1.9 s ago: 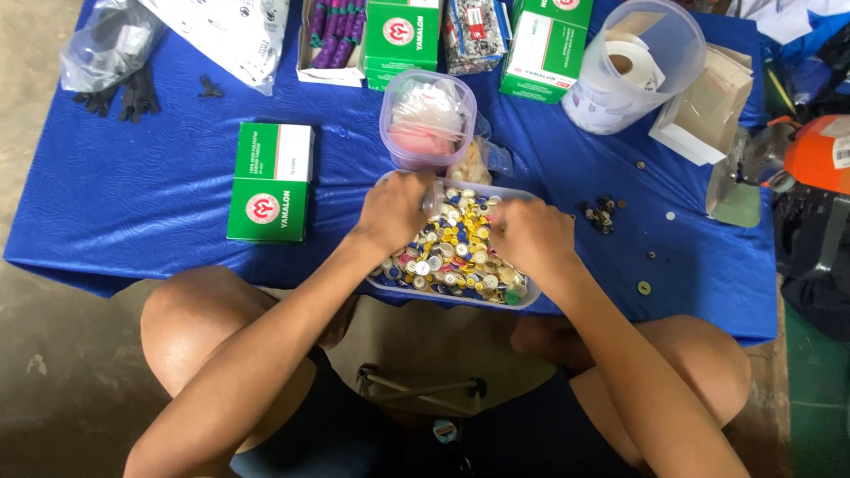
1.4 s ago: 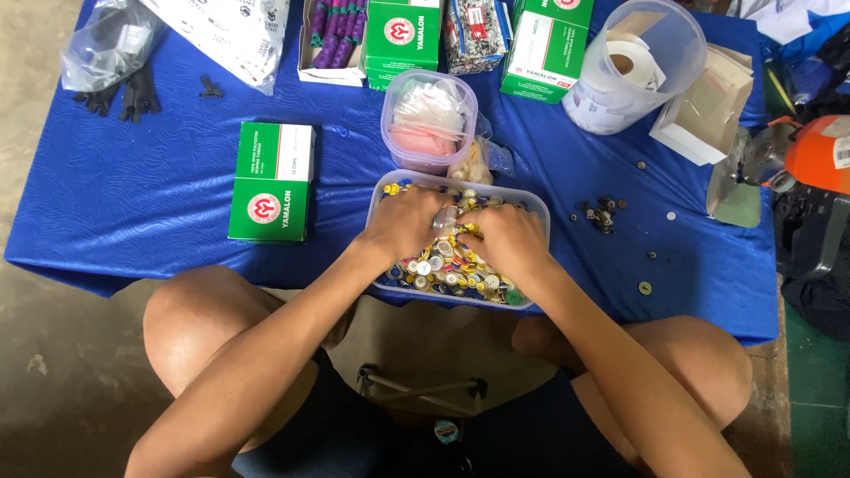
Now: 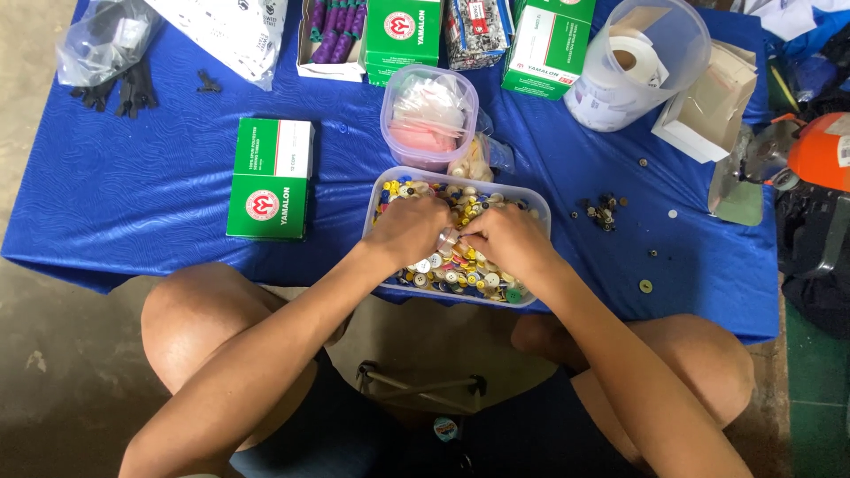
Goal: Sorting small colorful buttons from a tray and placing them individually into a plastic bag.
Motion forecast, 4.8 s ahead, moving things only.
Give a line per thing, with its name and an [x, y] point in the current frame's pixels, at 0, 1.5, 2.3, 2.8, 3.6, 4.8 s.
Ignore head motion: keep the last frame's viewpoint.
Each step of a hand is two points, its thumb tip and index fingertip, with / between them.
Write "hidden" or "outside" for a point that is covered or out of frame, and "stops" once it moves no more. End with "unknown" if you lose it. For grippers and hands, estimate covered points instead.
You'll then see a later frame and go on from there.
small clear plastic bag: [448, 238] [441, 197] [440, 189] [461, 216] [457, 211] [433, 233]
few blue buttons: hidden [465, 196] [487, 204] [489, 203] hidden hidden
left hand: [426, 235]/[440, 233] [454, 204]/[460, 201] [467, 205]/[454, 179] [480, 240]/[470, 207] [479, 227]/[463, 213] [430, 238]/[420, 235]
right hand: [468, 238]/[462, 232] [472, 198]/[468, 195] [485, 190]/[470, 192] [471, 215]/[464, 191] [480, 202]/[458, 182] [465, 248]/[471, 260]

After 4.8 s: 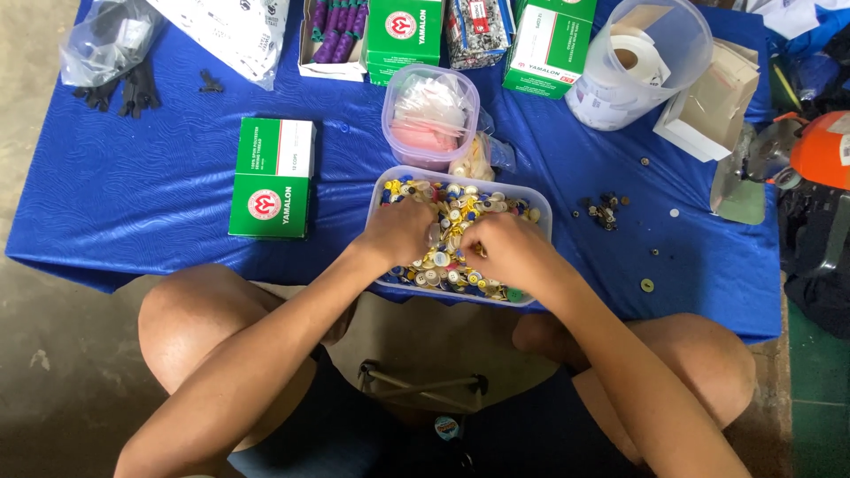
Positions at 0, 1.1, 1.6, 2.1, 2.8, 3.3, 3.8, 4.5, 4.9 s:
small clear plastic bag: [434, 234] [432, 193] [443, 204] [441, 203] [438, 202] [441, 206] [443, 195] [442, 185] [453, 193]
few blue buttons: hidden hidden hidden hidden [452, 205] [452, 205] [458, 200] [473, 199] [481, 195]
left hand: [431, 238]/[421, 235] [459, 201]/[463, 192] [437, 208]/[450, 195] [435, 204]/[444, 201] [430, 199]/[440, 197] [434, 206]/[439, 202] [440, 202]/[445, 195] [459, 195]/[470, 179] [480, 203]/[495, 182]
right hand: [466, 249]/[472, 260] [479, 214]/[475, 202] [475, 224]/[473, 216] [473, 225]/[478, 228] [462, 206]/[454, 203] [456, 209]/[453, 202] [466, 212]/[461, 194] [479, 193]/[466, 194] [487, 184]/[469, 188]

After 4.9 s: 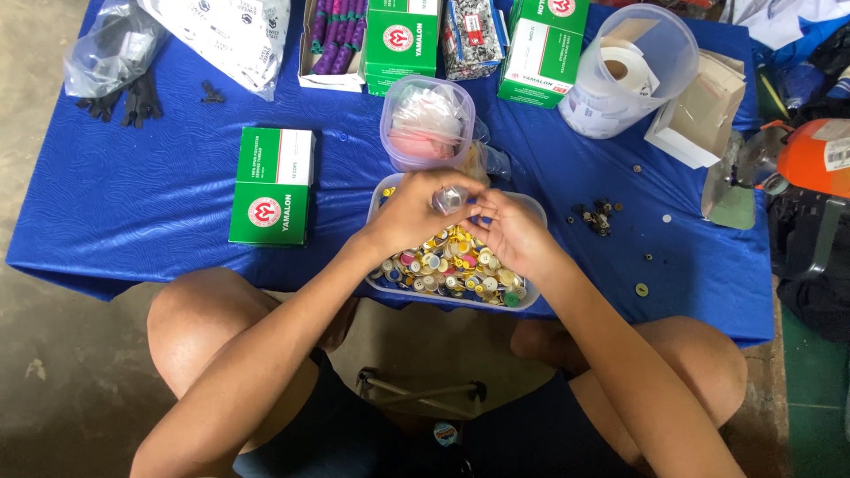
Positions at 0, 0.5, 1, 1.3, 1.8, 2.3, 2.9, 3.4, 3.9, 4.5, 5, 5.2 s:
small clear plastic bag: [449, 199] [453, 204] [456, 206] [457, 203] [433, 176] [437, 214] [446, 203] [454, 208] [452, 205] [438, 191] [441, 214] [443, 213]
left hand: [476, 209]/[490, 189] [462, 226]/[469, 181] [470, 223]/[475, 168] [479, 222]/[477, 179] [441, 178]/[448, 178] [440, 226]/[441, 208] [455, 216]/[460, 187] [467, 223]/[476, 185] [464, 220]/[473, 178] [452, 191]/[460, 184] [437, 226]/[444, 206] [433, 226]/[442, 210]
right hand: [482, 191]/[465, 195] [495, 204]/[472, 181] [471, 203]/[464, 179] [472, 194]/[460, 181] [478, 190]/[497, 205] [475, 220]/[476, 207] [472, 203]/[470, 194] [471, 200]/[465, 191] [475, 201]/[456, 188] [490, 207]/[487, 204] [490, 220]/[485, 206] [482, 221]/[480, 213]

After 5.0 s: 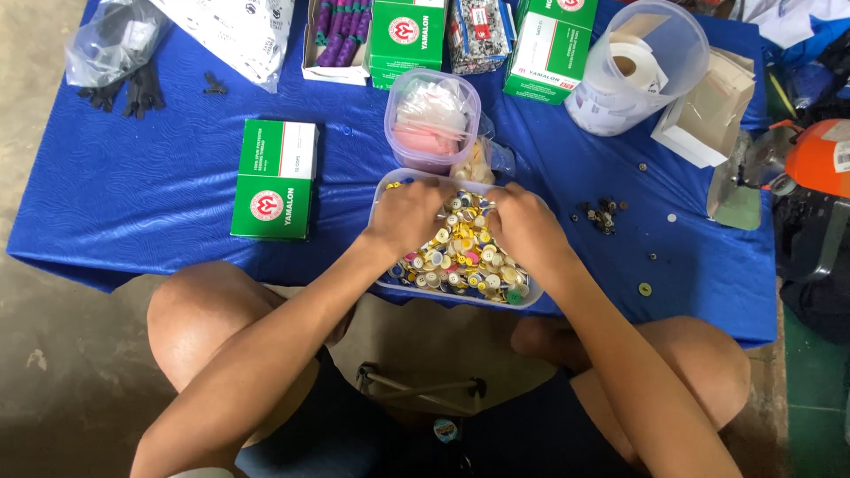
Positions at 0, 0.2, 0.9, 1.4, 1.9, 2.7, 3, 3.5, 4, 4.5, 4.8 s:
small clear plastic bag: [445, 208] [447, 208] [456, 204] [440, 192] [432, 202] [434, 209] [435, 206] [437, 200] [442, 203] [440, 200] [437, 198]
left hand: [440, 221]/[448, 200] [436, 221]/[446, 204] [467, 222]/[474, 176] [441, 204]/[446, 186] [437, 212]/[437, 204] [443, 215]/[446, 201] [416, 206]/[415, 202] [452, 200]/[451, 194] [461, 208]/[466, 199] stops
right hand: [494, 216]/[489, 202] [485, 216]/[484, 208] [481, 195]/[474, 188] [487, 202]/[478, 198] [498, 228]/[489, 226] [504, 221]/[494, 219] [495, 222]/[485, 220] [474, 204]/[467, 198] [465, 223]/[475, 206] [468, 217]/[471, 207] [475, 214]/[472, 203]

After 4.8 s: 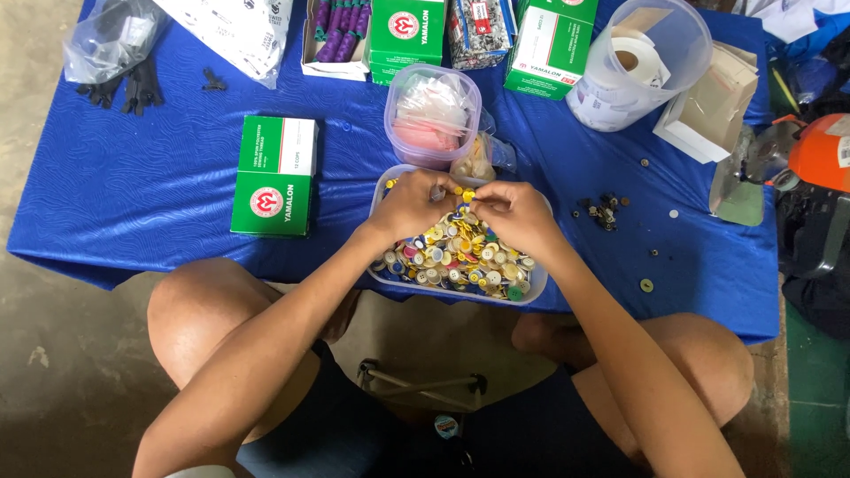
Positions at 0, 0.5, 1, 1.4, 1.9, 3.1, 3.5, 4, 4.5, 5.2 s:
small clear plastic bag: [437, 194] [436, 190] [449, 210] [452, 210] [445, 188] [448, 192] [442, 194] [445, 194] stops
blue button: [475, 199] [477, 197] [478, 201] [472, 206] [482, 181] [482, 180] [482, 181] [484, 184] [478, 188] [485, 183]
left hand: [456, 200]/[463, 195] [462, 187]/[459, 189] [459, 215]/[461, 209] [463, 213]/[467, 211] [468, 194]/[479, 186] [461, 191]/[474, 183] [470, 192]/[485, 185] [470, 197]/[483, 192] [472, 205]/[472, 199] [474, 199]/[478, 188]
right hand: [475, 210]/[471, 199] [477, 206]/[478, 192] [478, 212]/[479, 200] [473, 216]/[473, 204] [474, 192]/[477, 183] [475, 193]/[481, 177] [471, 194]/[477, 181] [473, 196]/[481, 185] [470, 199]/[475, 186] [475, 194]/[481, 181]

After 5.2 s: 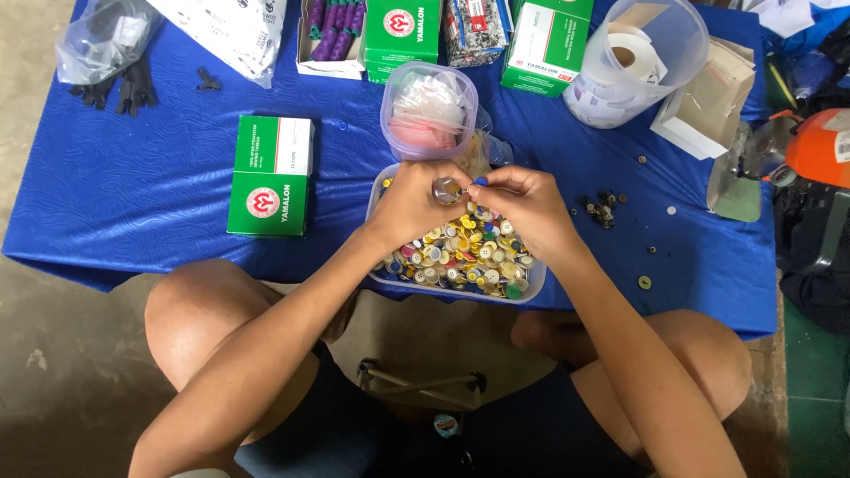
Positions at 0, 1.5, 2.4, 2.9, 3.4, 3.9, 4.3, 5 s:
small clear plastic bag: [446, 190] [445, 194] [453, 194] [452, 202] [456, 187] [438, 194] [443, 200] [440, 174]
blue button: [481, 182] [476, 187] [485, 181] [456, 197] hidden hidden hidden hidden
left hand: [471, 198]/[474, 187] [472, 205]/[472, 192] [469, 209]/[479, 165] [468, 213]/[482, 156] [475, 199]/[474, 193] [441, 202]/[435, 191] [449, 205]/[451, 196] [455, 184]/[461, 176]
right hand: [471, 193]/[477, 180] [463, 199]/[469, 188] [471, 193]/[477, 179] [461, 200]/[454, 187] [469, 189]/[464, 182] [464, 219]/[457, 202] [463, 216]/[457, 207] [461, 203]/[464, 186]

